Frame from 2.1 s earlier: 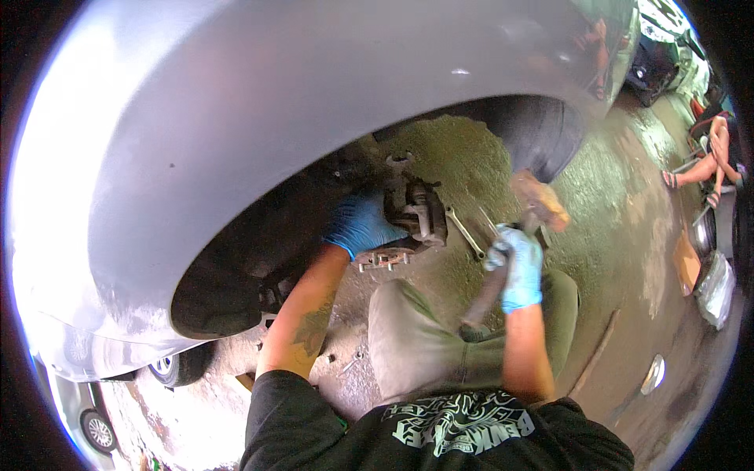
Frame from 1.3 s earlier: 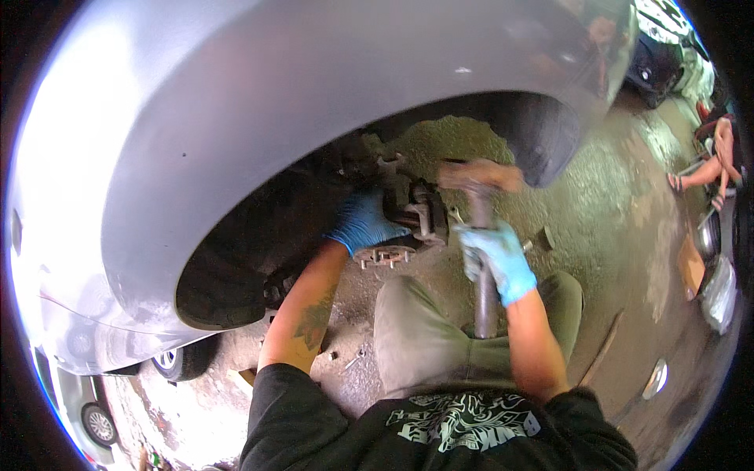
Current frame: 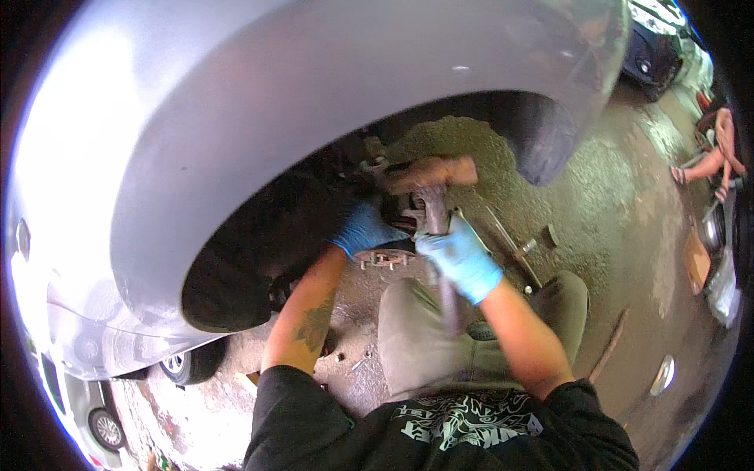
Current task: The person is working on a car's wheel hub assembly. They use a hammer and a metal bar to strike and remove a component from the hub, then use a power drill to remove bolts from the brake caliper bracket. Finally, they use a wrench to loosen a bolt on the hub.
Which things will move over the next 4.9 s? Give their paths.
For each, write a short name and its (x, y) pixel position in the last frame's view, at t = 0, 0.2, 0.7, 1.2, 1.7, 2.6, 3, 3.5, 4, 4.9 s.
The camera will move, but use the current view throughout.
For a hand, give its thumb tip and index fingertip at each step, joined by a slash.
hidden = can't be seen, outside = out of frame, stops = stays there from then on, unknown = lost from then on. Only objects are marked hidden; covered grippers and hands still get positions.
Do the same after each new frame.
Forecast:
short sledgehammer: (437, 215) (482, 232) (460, 279) (454, 291) (454, 291) (454, 291) (446, 295) (504, 261) (456, 235) (497, 253)
silver combination wrench: (377, 174) (377, 174) (377, 174) (377, 174) (387, 186) (432, 182) stops
right hand: (420, 250)/(431, 255) (463, 247)/(466, 245) (464, 285)/(466, 283) (445, 185)/(451, 169) (381, 197)/(384, 196) (466, 260)/(468, 261) (457, 296)/(457, 295) (487, 273)/(485, 280) (447, 251)/(449, 253) (482, 256)/(485, 260)

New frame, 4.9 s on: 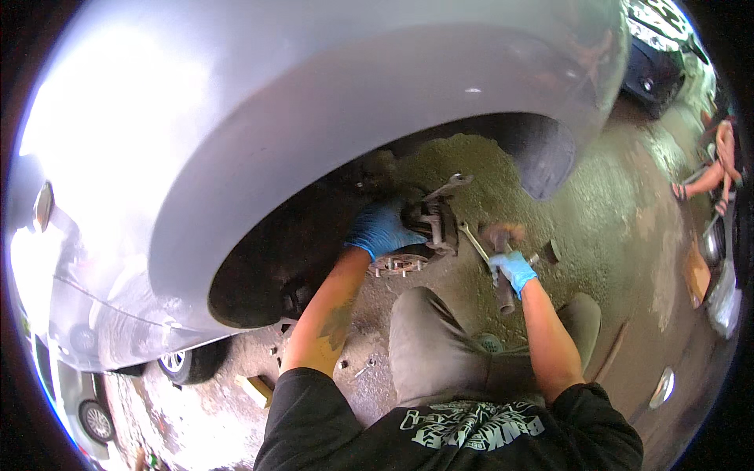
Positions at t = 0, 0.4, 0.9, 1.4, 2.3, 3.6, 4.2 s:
short sledgehammer: (503, 259) (460, 287) stops
silver combination wrench: (445, 188) (445, 188) (450, 184) (441, 183) hidden (528, 318) (528, 318)
left hand: (425, 238)/(416, 198) (425, 239)/(412, 197) (424, 239)/(418, 194) (424, 236)/(416, 189) (418, 239)/(406, 206) (355, 215)/(351, 204) (373, 222)/(378, 202)
right hand: (488, 263)/(491, 267) (459, 289)/(467, 285) (434, 201)/(435, 190) (430, 193)/(425, 188) (535, 287)/(540, 284) (540, 252)/(543, 257) (437, 287)/(440, 285)

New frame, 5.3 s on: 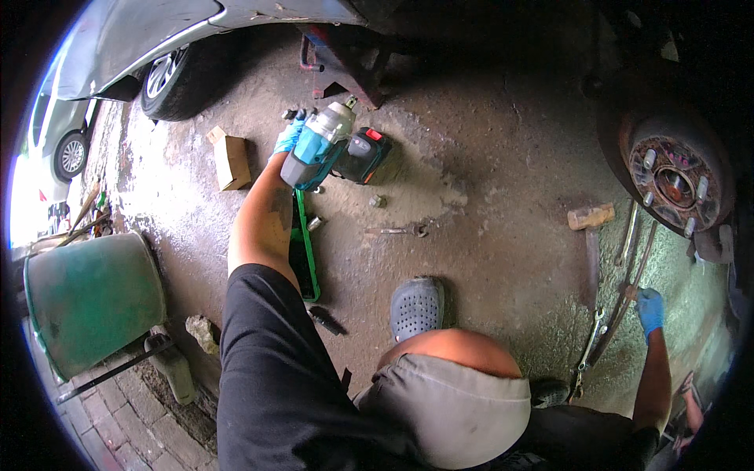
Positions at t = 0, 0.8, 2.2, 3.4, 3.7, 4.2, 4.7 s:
steel axle nut: (290, 114) hidden (648, 164) (653, 164) (653, 167) (661, 173) (654, 166)
left hand: (306, 121)/(305, 117) (488, 286)/(504, 276) (658, 173)/(649, 149) (659, 171)/(646, 150) (653, 175)/(644, 159) (665, 190)/(641, 164) (654, 172)/(639, 155)
right hand: (638, 293)/(639, 302) (632, 265)/(633, 270) (614, 281)/(614, 277) (615, 280)/(615, 276) stops

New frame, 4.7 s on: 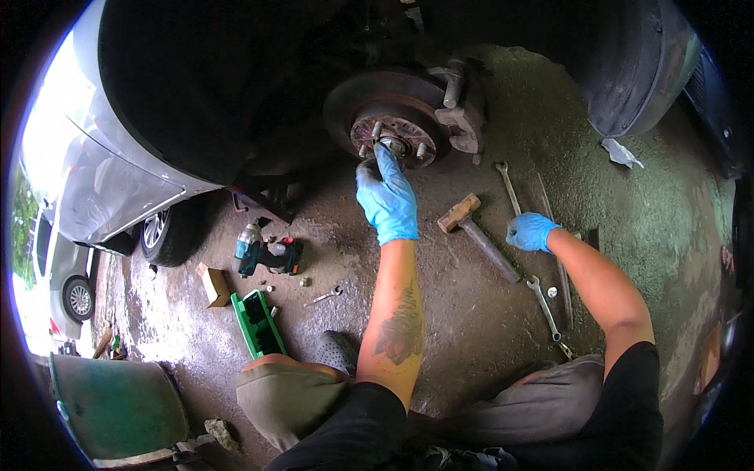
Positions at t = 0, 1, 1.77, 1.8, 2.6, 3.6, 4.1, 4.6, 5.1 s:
rusty open-end wrench: (325, 296) (325, 296) (325, 296) (325, 296) (325, 296) (325, 296) (325, 296) (341, 290) (478, 177)
steel axle nut: (394, 147) (383, 151) (382, 146) (373, 141) (383, 146) (388, 140) (405, 138) (413, 147) (422, 157)
left hand: (390, 151)/(380, 153) (391, 148)/(375, 143) (384, 144)/(379, 148) (383, 144)/(376, 145) (396, 146)/(376, 142) (397, 142)/(382, 135) (403, 141)/(393, 146) (399, 144)/(418, 155) (399, 148)/(414, 152)
right hand: (509, 240)/(515, 238) (521, 229)/(527, 229) (521, 229)/(526, 228) (520, 229)/(526, 228) (519, 229)/(525, 230) (524, 226)/(533, 224) (464, 243)/(452, 226) (343, 296)/(344, 289) (480, 223)/(487, 217)

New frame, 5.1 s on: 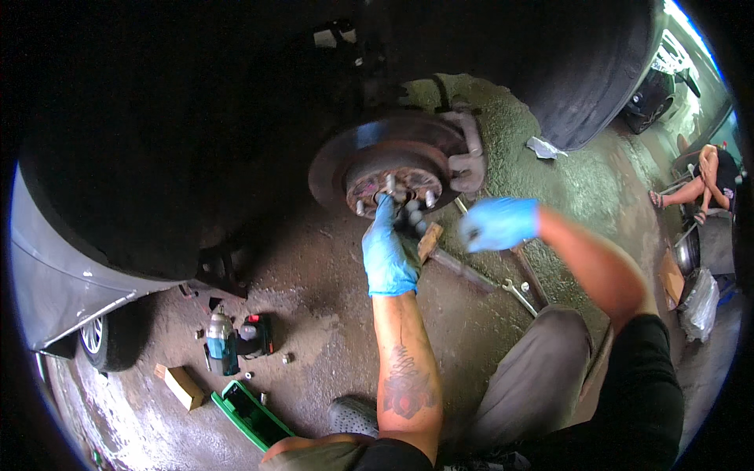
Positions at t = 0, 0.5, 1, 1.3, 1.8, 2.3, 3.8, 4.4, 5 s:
rusty open-end wrench: (462, 210) (493, 103) (478, 101) (468, 109) (471, 110) (488, 103) stops
T-handle bar with socket: (527, 266) (527, 266) (527, 266) (527, 266) (527, 266) (527, 266) (446, 278) (420, 211) (419, 212)
steel axle nut: (399, 200) (373, 201) (374, 200) (366, 201) (368, 198) (373, 196) (381, 186) hidden hidden
left hand: (382, 196)/(397, 197) (360, 200)/(372, 200) (364, 200)/(377, 202) (362, 200)/(374, 202) (362, 196)/(372, 194) (389, 196)/(372, 201) (425, 266)/(438, 258) (367, 210)/(386, 200) (406, 228)/(379, 204)
right hand: (475, 251)/(474, 243) (506, 90)/(501, 93) (481, 85)/(481, 87) (478, 92)/(478, 92) (476, 100)/(470, 93) (528, 219)/(534, 203) (487, 282)/(497, 267) (464, 203)/(464, 189) (449, 283)/(438, 263)

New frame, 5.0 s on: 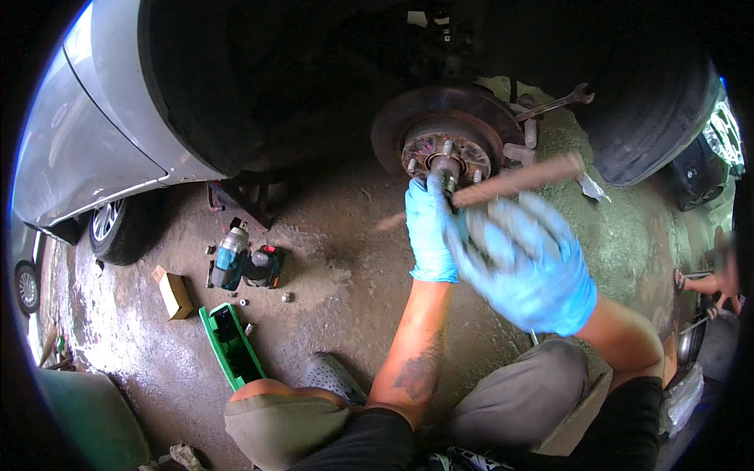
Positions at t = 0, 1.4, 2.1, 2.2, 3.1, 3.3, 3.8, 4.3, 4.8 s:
T-handle bar with socket: (469, 195) (450, 190) (437, 205) (420, 187) (447, 184) (439, 183) (452, 205) (308, 146) (413, 197)
left hand: (455, 202)/(439, 170) (405, 206)/(360, 204) (393, 198)/(360, 204) (399, 193)/(360, 196) (409, 180)/(351, 187) (402, 182)/(349, 186) (407, 185)/(350, 194) (415, 175)/(396, 169) (421, 173)/(394, 167)
right hand: (483, 253)/(479, 231) (542, 347)/(541, 330) (525, 259)/(538, 215) (493, 295)/(499, 270) (510, 346)/(510, 340) (519, 221)/(506, 187) (545, 231)/(559, 204) (414, 173)/(368, 144) (302, 153)/(278, 134)

